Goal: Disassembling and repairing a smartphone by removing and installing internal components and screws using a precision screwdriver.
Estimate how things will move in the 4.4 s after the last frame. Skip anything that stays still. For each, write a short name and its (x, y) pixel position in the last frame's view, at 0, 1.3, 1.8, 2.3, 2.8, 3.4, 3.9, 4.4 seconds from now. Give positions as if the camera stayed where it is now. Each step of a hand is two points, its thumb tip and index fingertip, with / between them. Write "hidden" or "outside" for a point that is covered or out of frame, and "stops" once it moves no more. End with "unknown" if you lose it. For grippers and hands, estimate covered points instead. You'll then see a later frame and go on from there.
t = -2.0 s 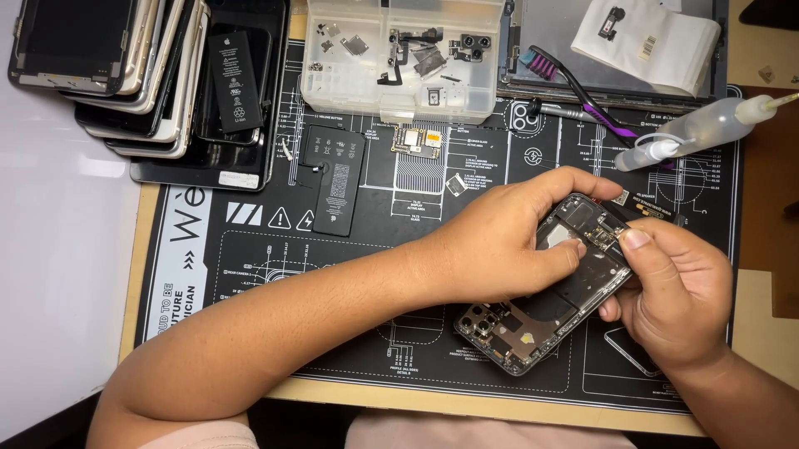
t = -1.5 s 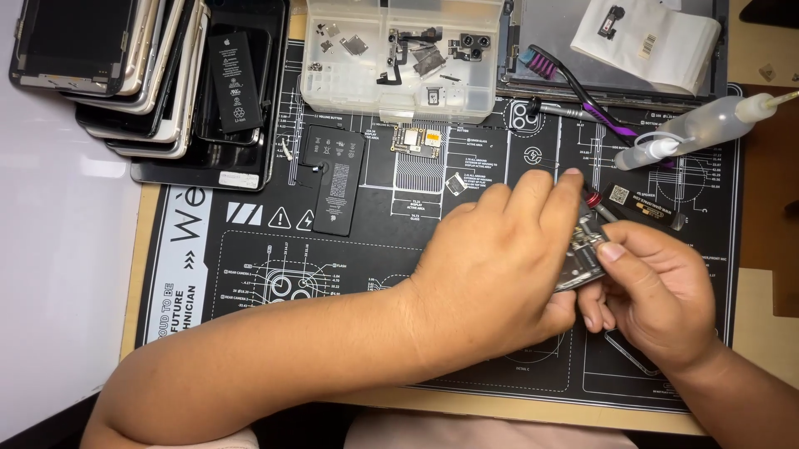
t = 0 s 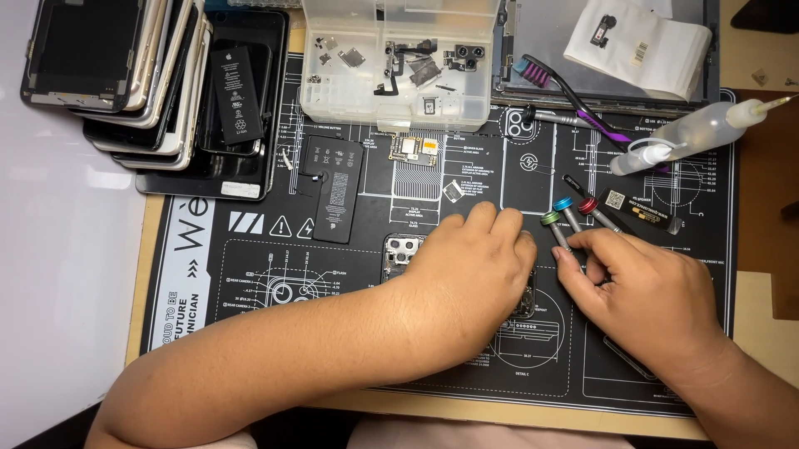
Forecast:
opened smartphone chassis: (418, 259) (454, 265) stops
blue-capped precision screwdriver: (579, 231) (583, 231) (631, 223) (667, 221) (596, 208) (584, 240) stops
red-capped precision screwdriver: (607, 222) (607, 222) (607, 222) (607, 222) (607, 222) (607, 222) (618, 219) (575, 165)
left hand: (489, 303)/(512, 252) (499, 296)/(498, 305) (498, 314)/(522, 264) (497, 313)/(518, 259) stops
right hand: (569, 251)/(580, 246) (587, 230)/(595, 228) (634, 230)/(646, 215) (640, 228)/(640, 209) (594, 217)/(601, 196) (602, 241)/(613, 237) (616, 218)/(624, 206) (581, 175)/(577, 154)

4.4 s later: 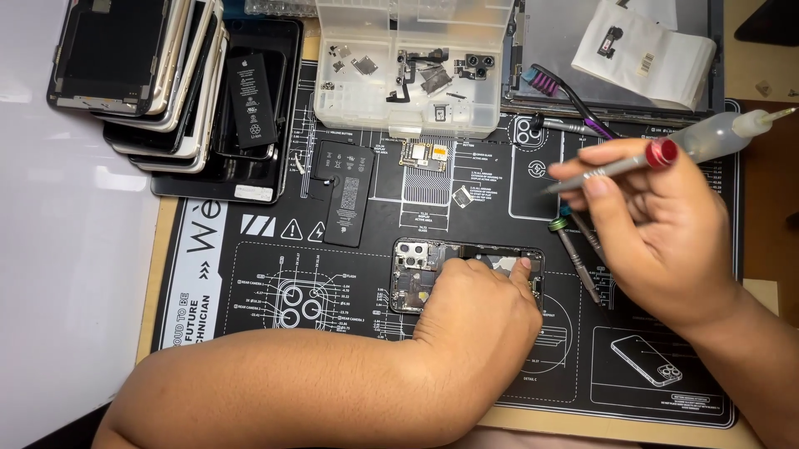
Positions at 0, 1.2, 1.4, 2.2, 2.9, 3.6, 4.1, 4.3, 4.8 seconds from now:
red-capped precision screwdriver: (603, 172) (585, 133) (590, 136) (578, 145) (590, 149) (608, 257) (599, 245) (594, 245) (582, 246)
right hand: (591, 183)/(587, 162) (589, 132)/(585, 125) (576, 143)/(590, 117) (567, 153)/(634, 87) (583, 156)/(662, 88) (608, 266)/(686, 263) (599, 253)/(668, 236) (595, 254)/(662, 235) (573, 262)/(637, 232)

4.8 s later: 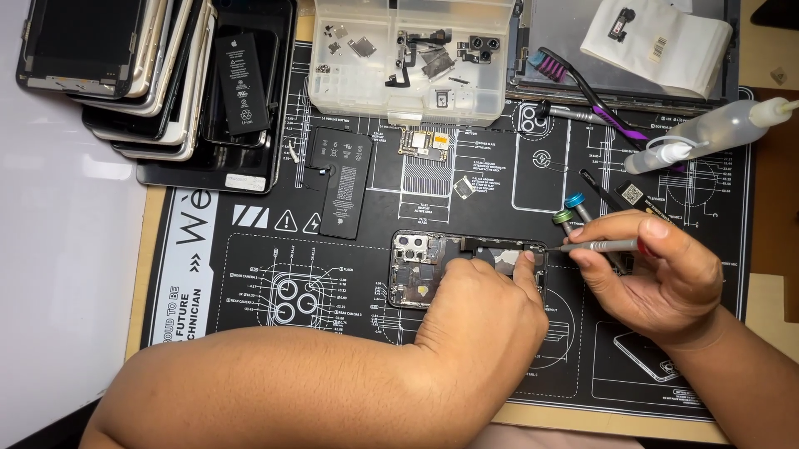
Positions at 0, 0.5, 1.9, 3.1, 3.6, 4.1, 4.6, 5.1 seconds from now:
red-capped precision screwdriver: (602, 246) (600, 251) (599, 249) (566, 196) (622, 193) (605, 183) (597, 184) (604, 191)
right hand: (579, 257)/(652, 228) (597, 258)/(635, 238) (583, 257)/(632, 239) (555, 200)/(559, 186) (608, 194)/(627, 167) (596, 186)/(661, 127) (587, 184)/(640, 127) (592, 192)/(654, 134)

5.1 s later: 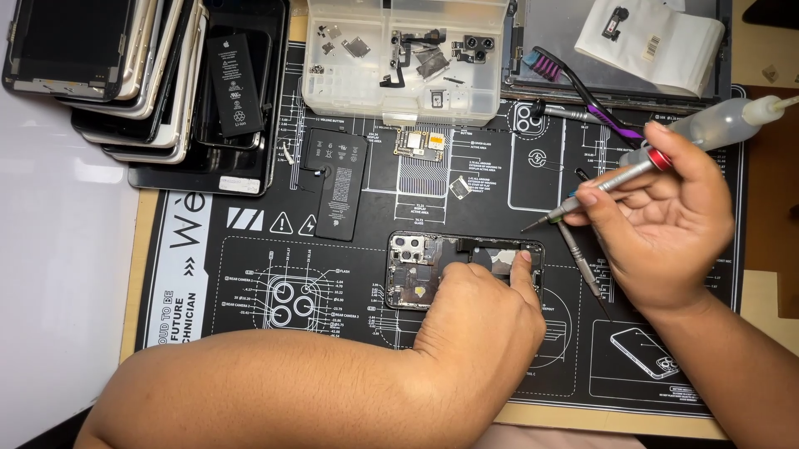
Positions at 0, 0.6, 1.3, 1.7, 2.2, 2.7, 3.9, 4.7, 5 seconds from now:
red-capped precision screwdriver: (599, 191) (602, 240) (589, 249) (577, 254) (567, 252) (565, 256) (607, 261) (618, 268) (621, 242)
left hand: (493, 317)/(525, 256) (493, 319)/(523, 255) (497, 321)/(523, 256) (496, 319)/(522, 256) (497, 320)/(523, 256) (499, 322)/(523, 257) (414, 207)/(435, 188) (426, 220)/(435, 222) (407, 210)/(427, 216)
right hand: (587, 192)/(648, 134) (575, 245)/(649, 211) (561, 253)/(618, 237) (550, 264)/(602, 248) (560, 264)/(590, 246) (542, 267)/(588, 249) (583, 264)/(652, 261) (589, 266)/(635, 230) (583, 238)/(608, 235)

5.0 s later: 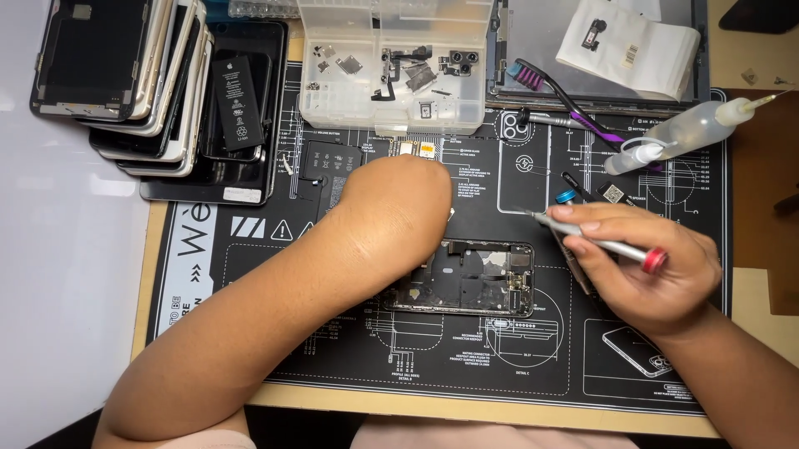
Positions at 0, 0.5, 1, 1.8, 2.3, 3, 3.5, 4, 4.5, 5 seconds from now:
blue-capped precision screwdriver: (568, 200) (568, 200) (568, 200) (568, 200) (568, 200) (568, 200) (568, 200) (564, 230) (626, 206) (632, 195)
red-capped precision screwdriver: (597, 238) (526, 220) (575, 197) (573, 189) (577, 190) (620, 236) (608, 235) (616, 241) stops
left hand: (398, 215)/(419, 221) (414, 202)/(435, 199) (471, 198)/(476, 195) (487, 201)/(488, 198) (494, 198)/(475, 205) (492, 210)/(486, 213) (486, 206)/(482, 213) (488, 206)/(482, 216) (511, 220)/(510, 230) (535, 212)/(533, 213)
right hand: (562, 236)/(584, 233) (513, 233)/(518, 220) (561, 202)/(572, 192) (571, 190)/(581, 189) (574, 185)/(583, 190) (617, 255)/(622, 230) (612, 248)/(621, 230) (577, 239)/(588, 243) (609, 209)/(672, 194) (614, 196)/(737, 164)

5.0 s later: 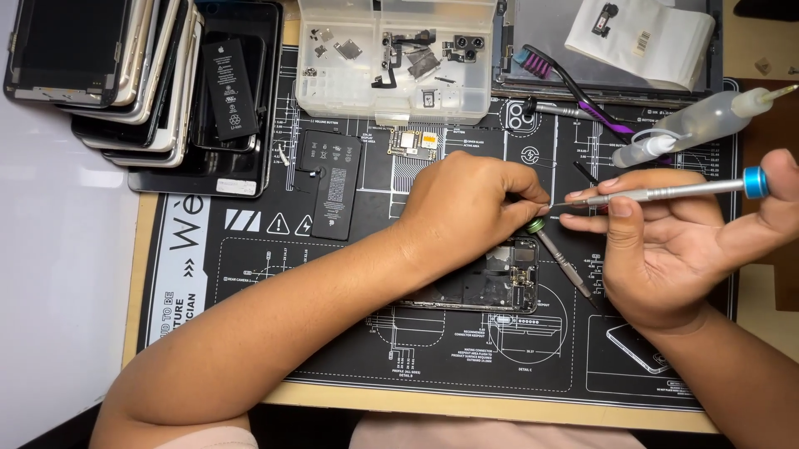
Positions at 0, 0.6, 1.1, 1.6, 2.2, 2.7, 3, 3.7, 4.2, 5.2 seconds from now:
blue-capped precision screwdriver: (662, 193) (640, 189) (641, 188) (647, 192) (598, 334) (577, 321) (569, 319) (562, 324) (564, 329) (571, 334)
left hand: (543, 206)/(541, 208) (537, 207)/(537, 210) (537, 208)/(536, 211) (535, 209)/(537, 208) (527, 296)/(550, 213) (527, 300)/(554, 202) (527, 301)/(554, 202) (527, 297)/(556, 200) (527, 303)/(556, 199) (434, 189)/(461, 188)
right hand: (626, 190)/(765, 159) (605, 191)/(717, 153) (608, 190)/(721, 152) (617, 191)/(737, 156) (573, 333)/(610, 326) (561, 326)/(631, 334) (558, 324)/(617, 327) (557, 342)/(602, 339) (564, 339)/(612, 349) (578, 357)/(611, 346)

